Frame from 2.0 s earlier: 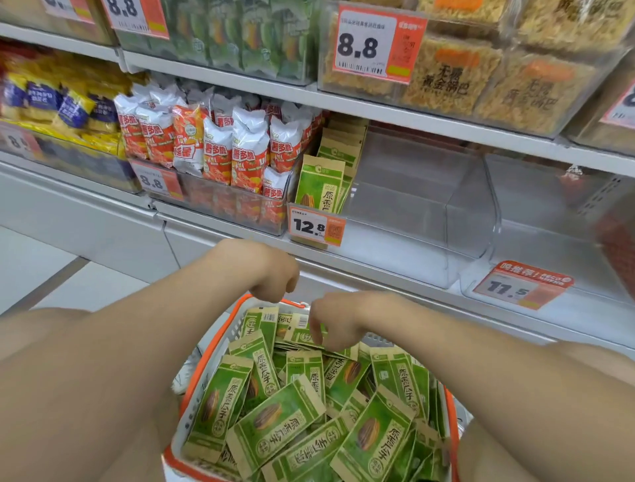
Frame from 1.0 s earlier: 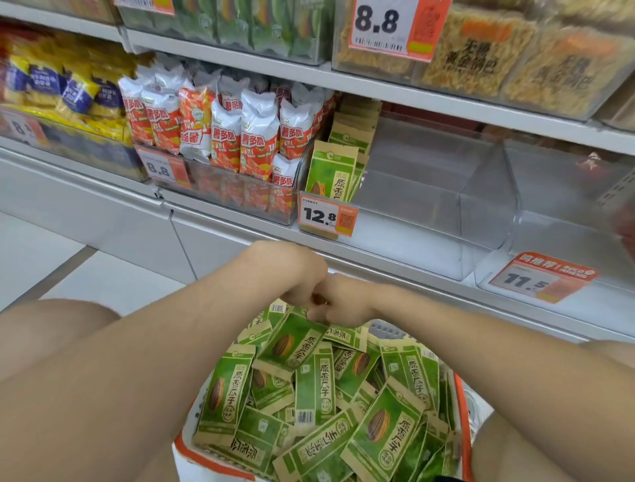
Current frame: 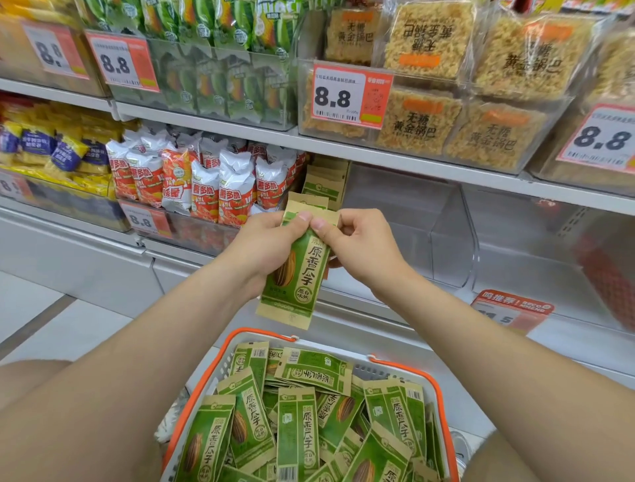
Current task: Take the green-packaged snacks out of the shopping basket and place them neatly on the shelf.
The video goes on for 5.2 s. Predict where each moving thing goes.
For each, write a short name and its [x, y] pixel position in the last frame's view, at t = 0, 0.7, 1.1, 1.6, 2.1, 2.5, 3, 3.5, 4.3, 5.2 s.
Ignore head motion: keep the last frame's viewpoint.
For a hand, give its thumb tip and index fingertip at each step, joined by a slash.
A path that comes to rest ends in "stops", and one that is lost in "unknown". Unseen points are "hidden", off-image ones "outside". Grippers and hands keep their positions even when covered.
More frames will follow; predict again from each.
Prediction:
green sunflower seed packet: [297, 260] [328, 191] [309, 222] [315, 229] [316, 227] [308, 225] stops
green sunflower seed packet: [377, 459] [377, 459] [377, 459] [377, 459] [377, 459] [377, 459] [377, 459] outside [362, 312] [324, 256]
left hand: [306, 216]/[315, 227] [282, 210]/[288, 191] [290, 228]/[297, 192] [311, 236]/[300, 201] [303, 235]/[299, 200] [295, 241]/[302, 197] [312, 343]/[321, 334] [322, 374]/[334, 372] [348, 310]/[340, 307] [312, 208]/[327, 223]
right hand: [314, 220]/[318, 241] [352, 172]/[358, 184] [311, 214]/[320, 227] [331, 227]/[328, 237] [332, 226]/[333, 226] [341, 239]/[336, 250] [368, 438]/[350, 410] outside/[353, 466] [344, 254]/[357, 266] [342, 213]/[336, 235]

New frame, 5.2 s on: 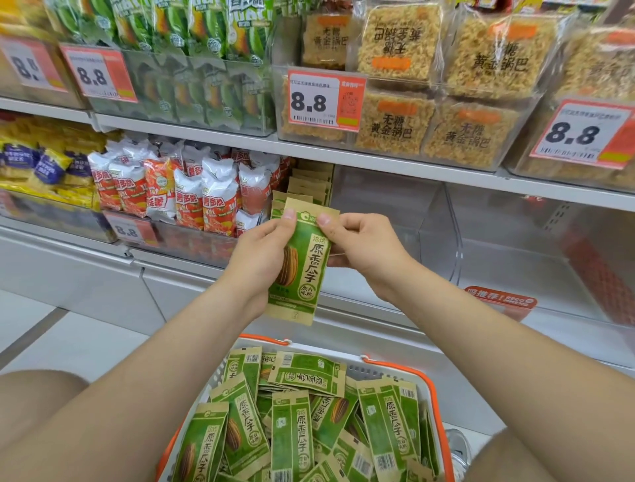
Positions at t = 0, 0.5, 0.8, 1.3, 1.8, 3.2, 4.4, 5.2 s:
green sunflower seed packet: [301, 261] [312, 217] [315, 197] [295, 220] [288, 231] stops
green sunflower seed packet: [325, 472] [325, 472] hidden hidden hidden outside [294, 309] [351, 207]
left hand: [293, 213]/[310, 226] [271, 216]/[276, 211] [270, 252]/[272, 226] [274, 260]/[268, 231] [280, 262]/[273, 225] [288, 371]/[313, 363] [299, 257]/[306, 277] [298, 251]/[294, 228]
right hand: [323, 217]/[318, 238] [320, 220]/[323, 215] [328, 202]/[329, 192] [309, 225]/[312, 219] [302, 232]/[315, 247] outside/[321, 478] [309, 287]/[305, 268] [360, 225]/[370, 197]

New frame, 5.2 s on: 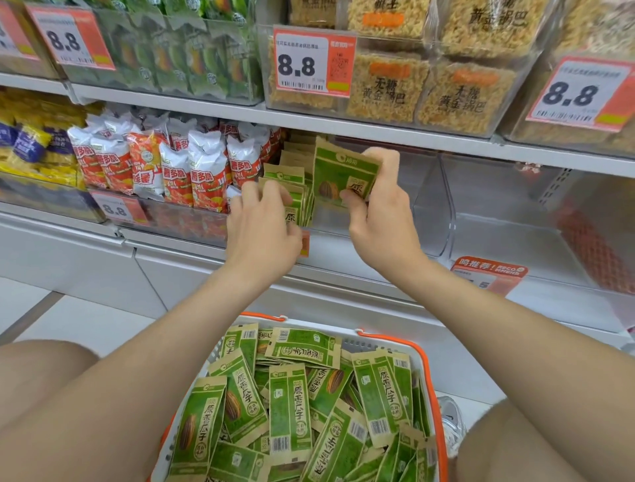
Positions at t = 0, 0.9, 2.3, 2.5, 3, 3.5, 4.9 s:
green sunflower seed packet: [379, 396] [379, 396] [379, 396] [379, 396] [377, 410] [387, 395] [338, 237]
left hand: [289, 225]/[285, 201] [315, 216]/[300, 170] [310, 240]/[307, 228] [317, 318]/[313, 301] [335, 366]/[338, 346] [305, 332]/[317, 311] [329, 222]/[325, 224]
right hand: [351, 196]/[362, 166] [348, 183]/[358, 174] [345, 222]/[332, 236] [347, 311]/[344, 321] [402, 413]/[354, 391] [343, 369]/[340, 348] [336, 221]/[345, 217]

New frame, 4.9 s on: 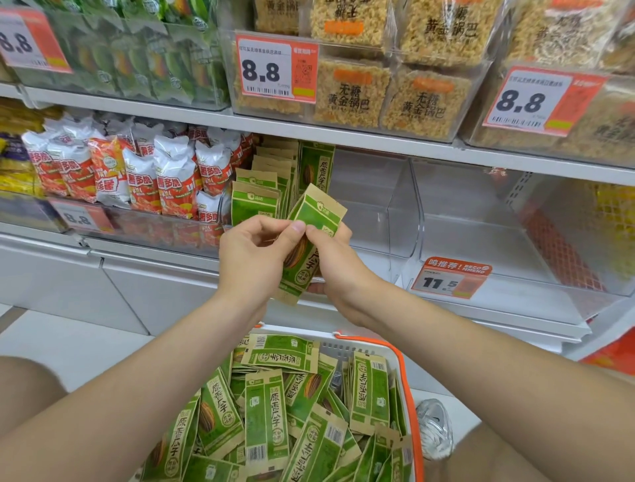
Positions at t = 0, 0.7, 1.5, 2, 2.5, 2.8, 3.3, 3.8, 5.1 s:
green sunflower seed packet: [308, 241] [296, 235] [330, 189] [319, 173] [314, 173] stops
green sunflower seed packet: hidden hidden hidden hidden hidden hidden hidden outside [363, 447]
left hand: [298, 226]/[295, 229] [285, 212]/[275, 200] [261, 244]/[281, 216] [275, 247]/[278, 221] [278, 245]/[281, 219] [277, 245]/[280, 218] [283, 231]/[284, 209] [292, 329]/[281, 323] [304, 375]/[304, 347]
right hand: [307, 225]/[317, 221] [305, 230]/[312, 218] [328, 174]/[342, 177] [331, 174]/[335, 168] [322, 165]/[330, 183] [315, 185]/[341, 168] [319, 193]/[312, 181] [330, 317]/[333, 328] [340, 384]/[343, 391]

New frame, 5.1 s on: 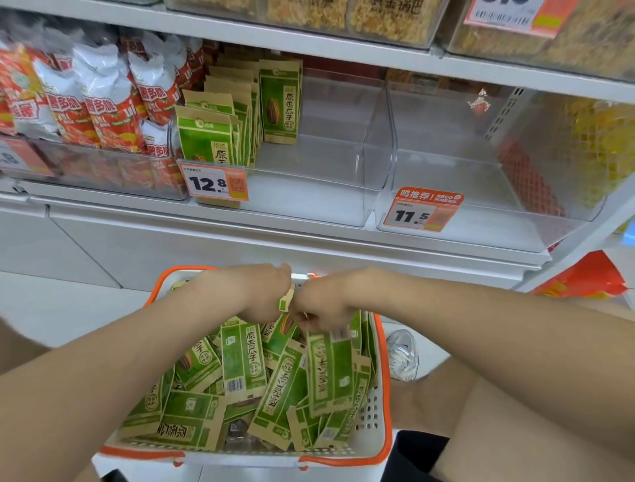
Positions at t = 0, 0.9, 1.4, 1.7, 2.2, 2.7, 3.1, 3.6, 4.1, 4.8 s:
green sunflower seed packet: [330, 370] [254, 202] [254, 172] [251, 170] [273, 91] [288, 123] [277, 107] [278, 106] [268, 84] [268, 84]
left hand: [276, 312]/[276, 287] [253, 184]/[268, 190] [226, 122]/[259, 147] [235, 125]/[259, 134] [237, 103]/[236, 95] [243, 155]/[221, 100] [235, 150]/[219, 101] [249, 146]/[227, 94] [269, 209]/[255, 210] [253, 269]/[249, 266]
right hand: [312, 318]/[315, 325] [274, 200]/[261, 181] [268, 166]/[270, 192] [265, 166]/[261, 157] [289, 91]/[289, 89] [302, 119]/[307, 121] [291, 112]/[317, 93] [288, 151]/[280, 126] [291, 130]/[299, 143] [298, 303]/[273, 293]

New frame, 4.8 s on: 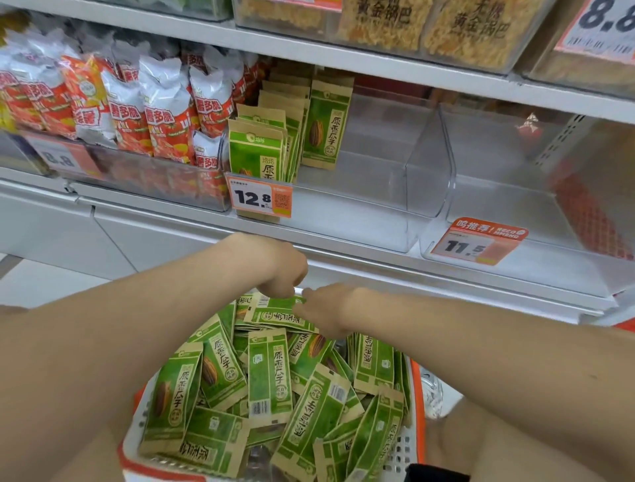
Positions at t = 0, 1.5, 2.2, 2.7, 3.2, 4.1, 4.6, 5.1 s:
green sunflower seed packet: [278, 312] [285, 214] [292, 179] [296, 191] [305, 183] [341, 141] [326, 132] [326, 130]
left hand: [290, 288]/[285, 283] [297, 170]/[301, 194] [269, 104]/[296, 128] [299, 116]/[312, 131] [297, 126]/[321, 132] [296, 165]/[263, 97] [276, 158]/[277, 118] [302, 160]/[288, 105]
right hand: [331, 327]/[305, 313] [303, 145]/[304, 140] [312, 107]/[311, 144] [310, 133]/[329, 161] [316, 151]/[318, 168] [356, 145]/[357, 147] [336, 137]/[371, 121] [322, 169]/[314, 144]

